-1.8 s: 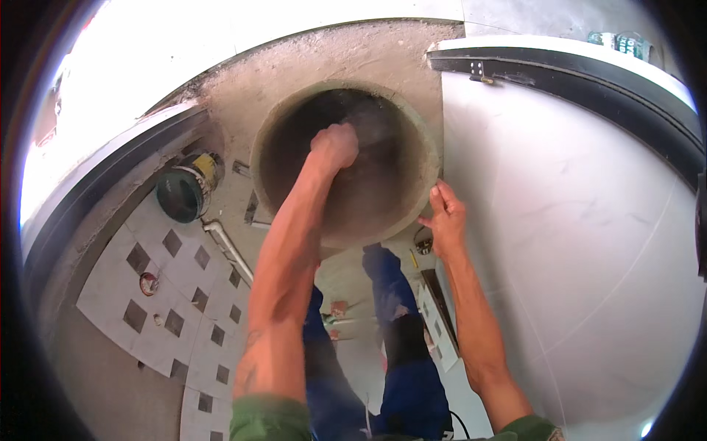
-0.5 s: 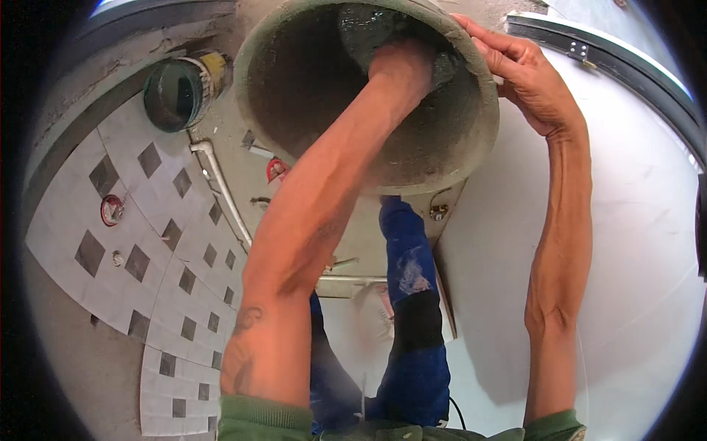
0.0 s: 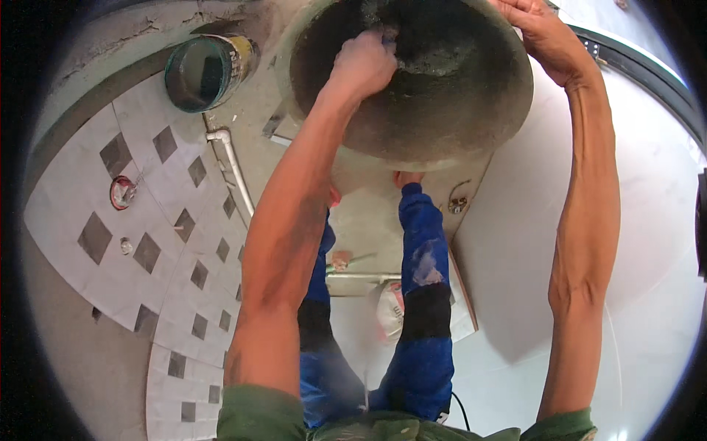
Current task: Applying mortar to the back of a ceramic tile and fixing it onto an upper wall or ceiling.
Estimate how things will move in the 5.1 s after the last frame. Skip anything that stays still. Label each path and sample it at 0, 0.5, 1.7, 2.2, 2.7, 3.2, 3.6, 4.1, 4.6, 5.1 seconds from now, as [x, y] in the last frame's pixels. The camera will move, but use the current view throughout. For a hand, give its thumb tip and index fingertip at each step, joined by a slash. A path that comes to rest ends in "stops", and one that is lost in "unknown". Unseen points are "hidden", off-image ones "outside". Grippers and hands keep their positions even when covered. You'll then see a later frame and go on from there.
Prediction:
large mortar bucket: [407, 75] [399, 79] [403, 78] [402, 84] [393, 84] [452, 74] [446, 74] [447, 79] [466, 73] [484, 68]
blue-handled trowel: [381, 31] [384, 57] [374, 35] [389, 34] [387, 65] [417, 59] [411, 32] [401, 74] [455, 92] [468, 57]
left hand: [388, 48]/[387, 39] [395, 88]/[394, 77] [383, 59]/[379, 56] [412, 67]/[404, 62] [406, 97]/[396, 82] [406, 100]/[399, 100] [416, 61]/[406, 47] [401, 111]/[395, 107] [456, 96]/[461, 100] [458, 51]/[461, 62]
right hand: outside [469, 3]/outside outside/[469, 2] [483, 10]/[465, 9] [482, 21]/[462, 10] [547, 62]/[526, 49] [526, 76]/[512, 59] [527, 86]/[515, 69] [551, 90]/[533, 76] [561, 75]/[540, 69]

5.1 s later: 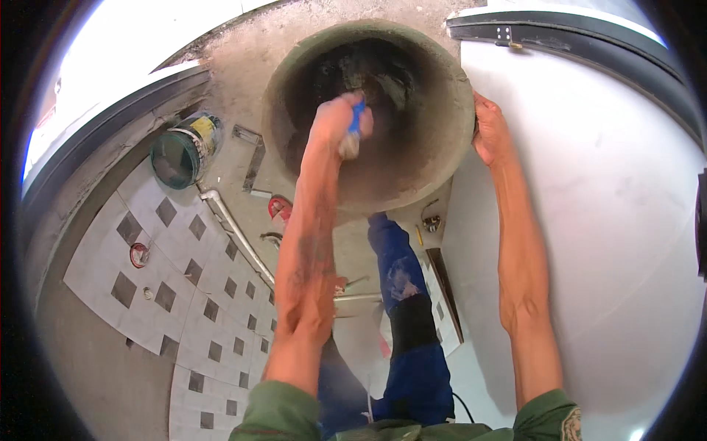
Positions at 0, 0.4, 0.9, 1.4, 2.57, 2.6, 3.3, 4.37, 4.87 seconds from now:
blue-handled trowel: [356, 108] [357, 93] [376, 128] [367, 97] [375, 95] [383, 92] [410, 102] stops
left hand: [360, 96]/[366, 105] [371, 114]/[365, 109] [382, 150]/[377, 153] [368, 112]/[367, 110] [386, 120]/[381, 120] [392, 114]/[389, 116] [290, 317]/[290, 313] [332, 357]/[337, 351] [279, 399]/[285, 383]
right hand: [469, 83]/[449, 84] [471, 116]/[450, 113] [466, 124]/[452, 113] [464, 113]/[446, 103] [420, 297]/[431, 279] [420, 297]/[430, 279] [449, 272]/[451, 267] unknown

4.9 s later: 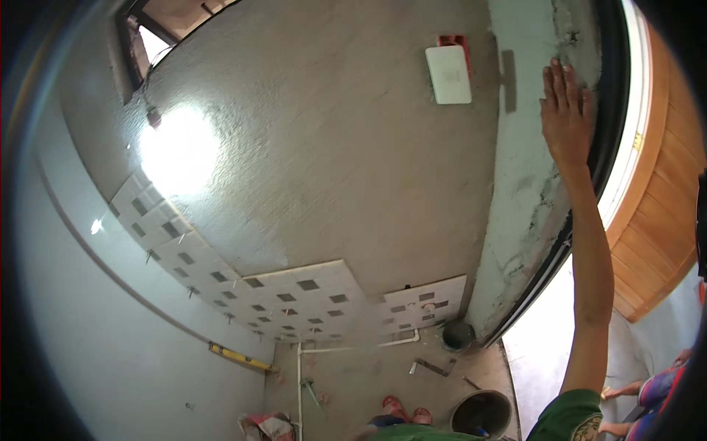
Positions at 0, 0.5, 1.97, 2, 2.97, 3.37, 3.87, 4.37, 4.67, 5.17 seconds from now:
white tile with grey squares: outside outside outside outside [339, 403] [446, 415] [481, 422] [470, 429] [476, 421] [479, 420]
left hand: [359, 384]/[353, 384] [370, 428]/[363, 432] outside outside [331, 417]/[331, 413] [427, 433]/[428, 429] [459, 431]/[461, 428] [408, 435]/[416, 430] [360, 428]/[372, 414] [362, 411]/[361, 398]
right hand: [548, 99]/[550, 67] [528, 194]/[542, 176] [398, 394]/[416, 388] [400, 395]/[416, 389] [394, 439]/[387, 439] outside outside outside [450, 427]/[463, 427] [448, 341]/[455, 338]

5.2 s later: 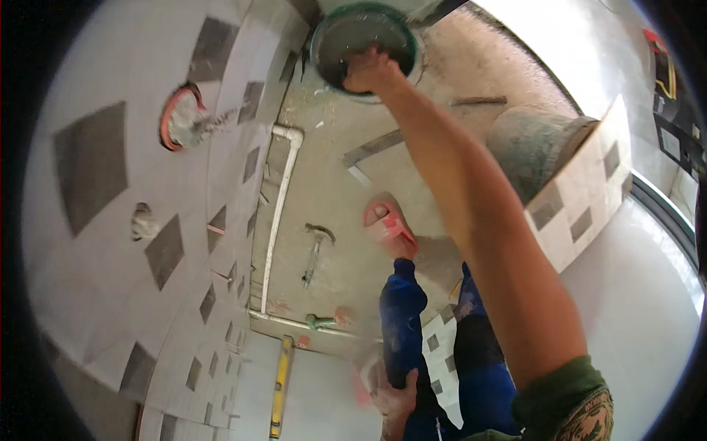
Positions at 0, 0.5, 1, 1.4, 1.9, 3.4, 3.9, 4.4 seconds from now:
blue sponge: hidden [363, 61] [326, 22] [569, 183] [491, 232] [625, 178] [598, 111] [559, 246]
left hand: [413, 367]/[382, 353] [416, 366]/[389, 352] [398, 364]/[377, 351] [411, 359]/[382, 342] [439, 355]/[409, 341] [435, 349]/[409, 333] [426, 353]/[405, 333] [434, 350]/[409, 328]
right hand: [345, 74]/[350, 53] [343, 42]/[353, 31] [323, 51]/[350, 13] [553, 216]/[583, 193] [492, 258]/[490, 248] [621, 186]/[632, 179] [592, 130]/[603, 118] [552, 264]/[567, 248]

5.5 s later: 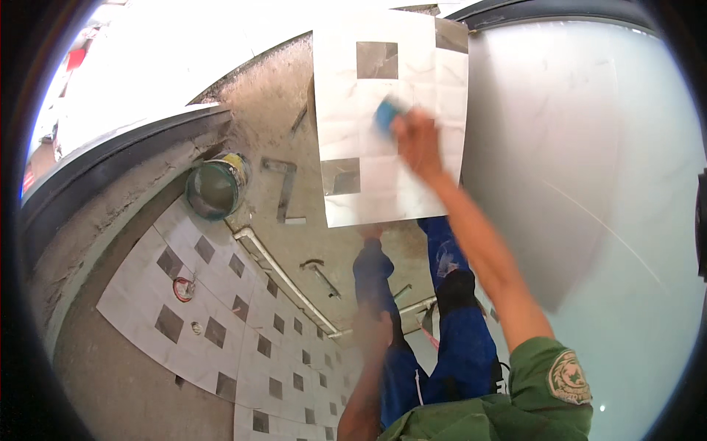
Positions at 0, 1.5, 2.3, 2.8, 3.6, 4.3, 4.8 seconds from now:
white tile with grey squares: [391, 116] [391, 116] [391, 116] [391, 116] [392, 109] [361, 241] [364, 421]
blue sponge: [388, 117] [514, 206] [363, 222] [200, 203] hidden hidden hidden
left hand: [382, 308]/[365, 300] [381, 314]/[362, 306] [392, 310]/[372, 302] [395, 300]/[375, 293] [344, 169]/[319, 167] [360, 293]/[347, 284] [380, 370]/[381, 345]
right hand: [397, 124]/[404, 115] [515, 209]/[517, 205] [366, 223]/[365, 199] [227, 240]/[240, 203] [459, 88]/[457, 87] [451, 104]/[426, 103] outside

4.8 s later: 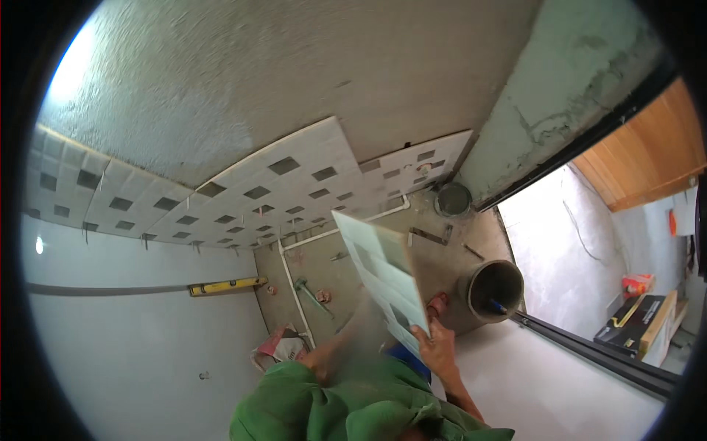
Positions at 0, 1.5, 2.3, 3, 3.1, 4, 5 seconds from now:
blue-handled trowel: [497, 305] [497, 305] [497, 305] [498, 302] [499, 300] [496, 286] [480, 289]
white tile with grey squares: [383, 276] [400, 324] [475, 309] [444, 304] [445, 304] [436, 298] [428, 298]
left hand: [385, 290]/[389, 291] [388, 331]/[393, 323] [442, 295]/[458, 295] [493, 303]/[500, 300] [494, 301]/[501, 298] [493, 282]/[496, 279] [475, 284]/[474, 281]
right hand: [418, 324]/[423, 316] [404, 334]/[407, 326] [433, 312]/[436, 310] [415, 305]/[417, 306] [415, 305]/[419, 306] [405, 296]/[410, 298] [399, 299]/[402, 301]

